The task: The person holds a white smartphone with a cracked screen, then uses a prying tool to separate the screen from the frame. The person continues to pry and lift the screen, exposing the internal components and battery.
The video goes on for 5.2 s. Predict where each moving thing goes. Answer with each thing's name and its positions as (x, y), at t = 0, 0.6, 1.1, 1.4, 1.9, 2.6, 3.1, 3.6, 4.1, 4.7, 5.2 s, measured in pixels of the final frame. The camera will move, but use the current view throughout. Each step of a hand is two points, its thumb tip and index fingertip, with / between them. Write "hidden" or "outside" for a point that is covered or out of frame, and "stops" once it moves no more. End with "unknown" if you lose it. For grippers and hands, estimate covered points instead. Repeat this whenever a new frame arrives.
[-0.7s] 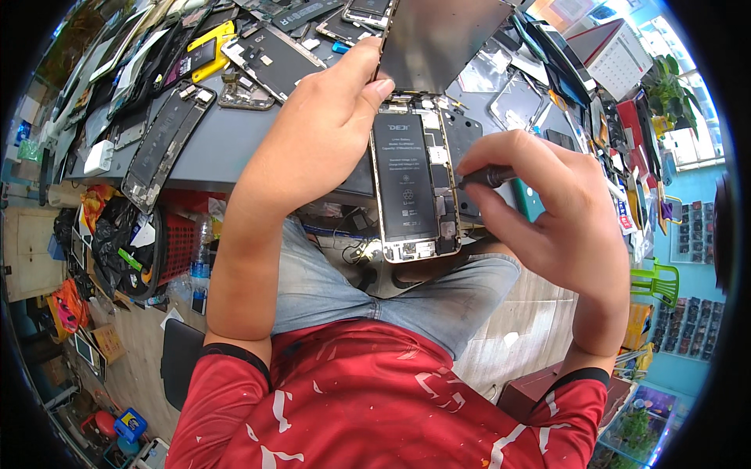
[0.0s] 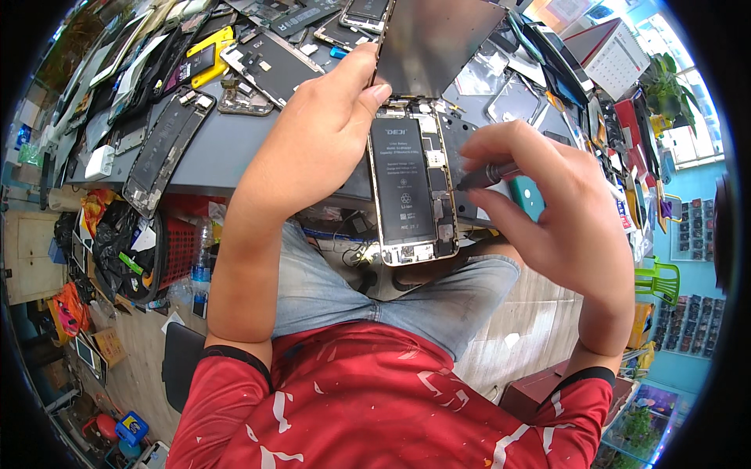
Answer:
gray precision screwdriver: (490, 175) (505, 181) (501, 226) (504, 232) (497, 243) hidden hidden hidden hidden (522, 197) (510, 179)
right hand: (472, 201)/(481, 160) (488, 197)/(501, 165) (493, 241)/(504, 210) (495, 248)/(505, 217) (497, 254)/(506, 232) (476, 214)/(474, 202) (470, 219)/(462, 199) (456, 218)/(472, 207) (464, 203)/(471, 195) (509, 185)/(518, 184) (497, 163)/(507, 163)

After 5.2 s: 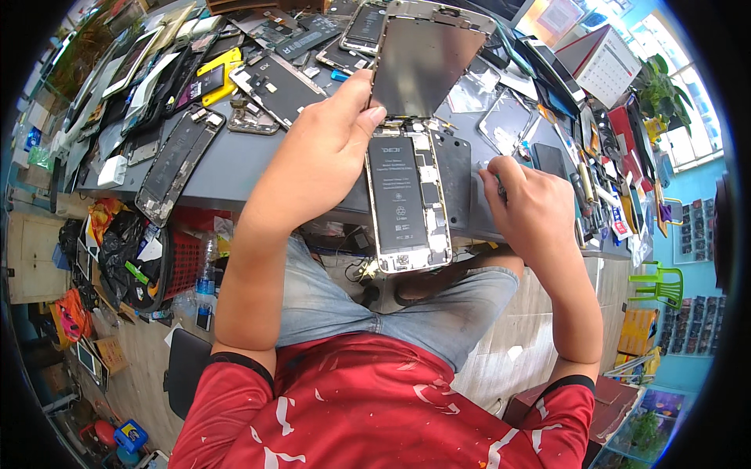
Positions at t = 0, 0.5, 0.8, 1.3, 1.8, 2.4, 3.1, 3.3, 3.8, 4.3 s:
white smartphone with hinged-open screen: (406, 195) (399, 199) (396, 197) (397, 195) (396, 196) (397, 197) (399, 184) (395, 181) (393, 186) (428, 203)
gray precision screwdriver: (501, 191) hidden hidden hidden hidden hidden (462, 122) (460, 122) (480, 155) (480, 155)
left hand: (376, 109)/(375, 88) (374, 115)/(367, 92) (370, 120)/(369, 106) (373, 118)/(369, 106) (370, 119)/(370, 104) (374, 118)/(370, 113) (357, 161)/(408, 131) (353, 161)/(406, 130) (341, 175)/(399, 126) (357, 363)/(391, 351)
right hand: (488, 177)/(498, 176) (450, 233)/(437, 201) (442, 236)/(430, 199) (443, 229)/(440, 204) (435, 234)/(441, 219) (440, 234)/(432, 201) (461, 138)/(454, 106) (456, 139)/(457, 103) (495, 322)/(513, 305) (452, 366)/(464, 359)

